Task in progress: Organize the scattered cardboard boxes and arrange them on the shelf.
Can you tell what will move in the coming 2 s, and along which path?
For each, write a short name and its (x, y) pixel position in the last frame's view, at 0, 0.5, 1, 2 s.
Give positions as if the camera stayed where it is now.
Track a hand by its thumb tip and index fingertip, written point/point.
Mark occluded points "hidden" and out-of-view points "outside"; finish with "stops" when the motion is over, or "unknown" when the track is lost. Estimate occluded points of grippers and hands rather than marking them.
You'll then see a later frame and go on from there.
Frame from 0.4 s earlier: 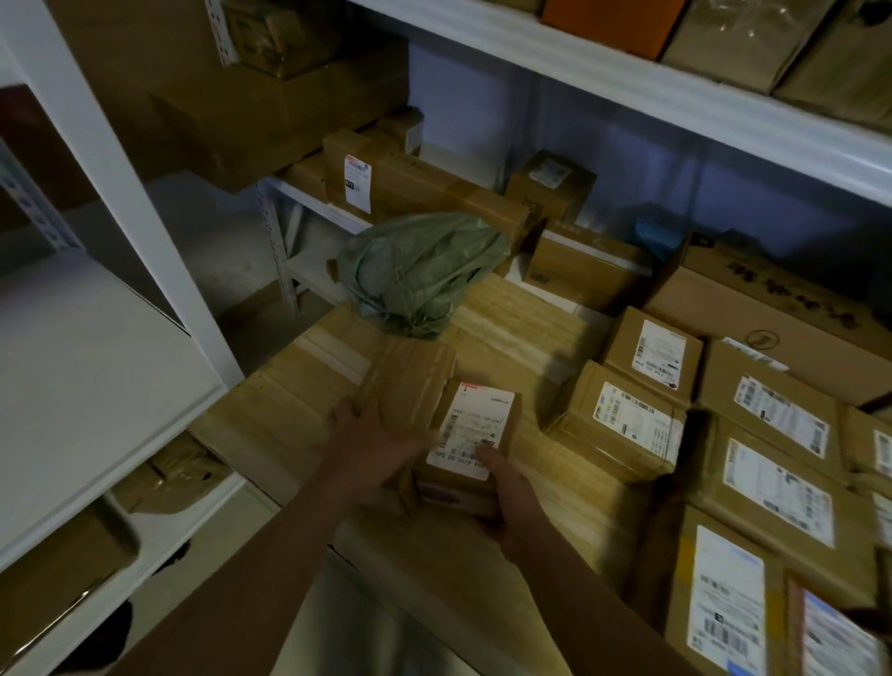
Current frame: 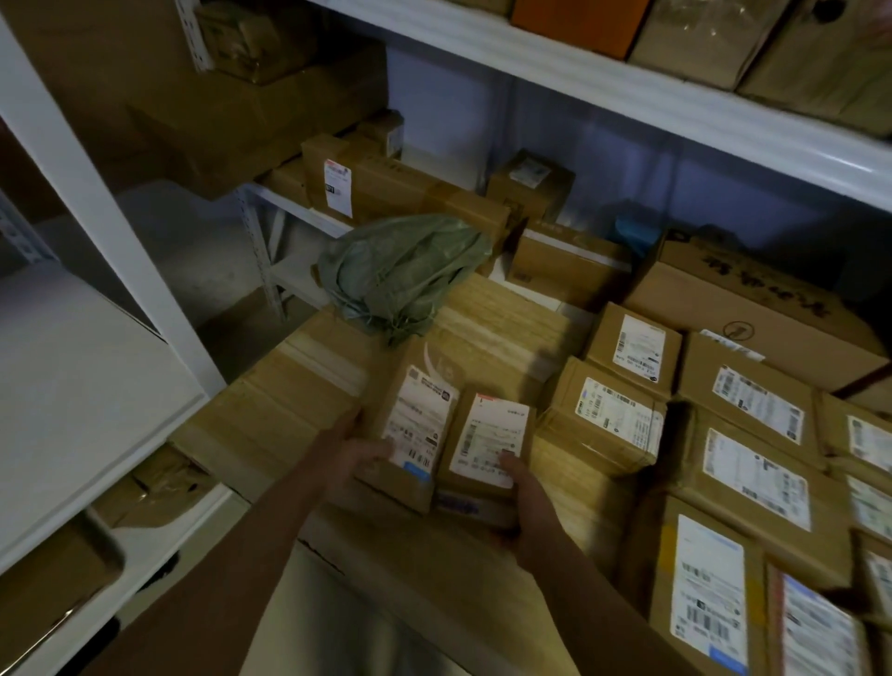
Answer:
cardboard box with blue-marked shipping label: (411, 425) (413, 453) (498, 487) (550, 491)
small cardboard box with red-marked shipping label: (486, 454) (486, 473) (570, 527) (617, 557)
left hand: (393, 445)/(366, 412) (427, 465)/(393, 433) (495, 521)/(479, 465) (564, 502)/(556, 452)
right hand: (496, 460)/(492, 467) (473, 484)/(525, 445) (549, 510)/(592, 486) (783, 631)/(847, 612)

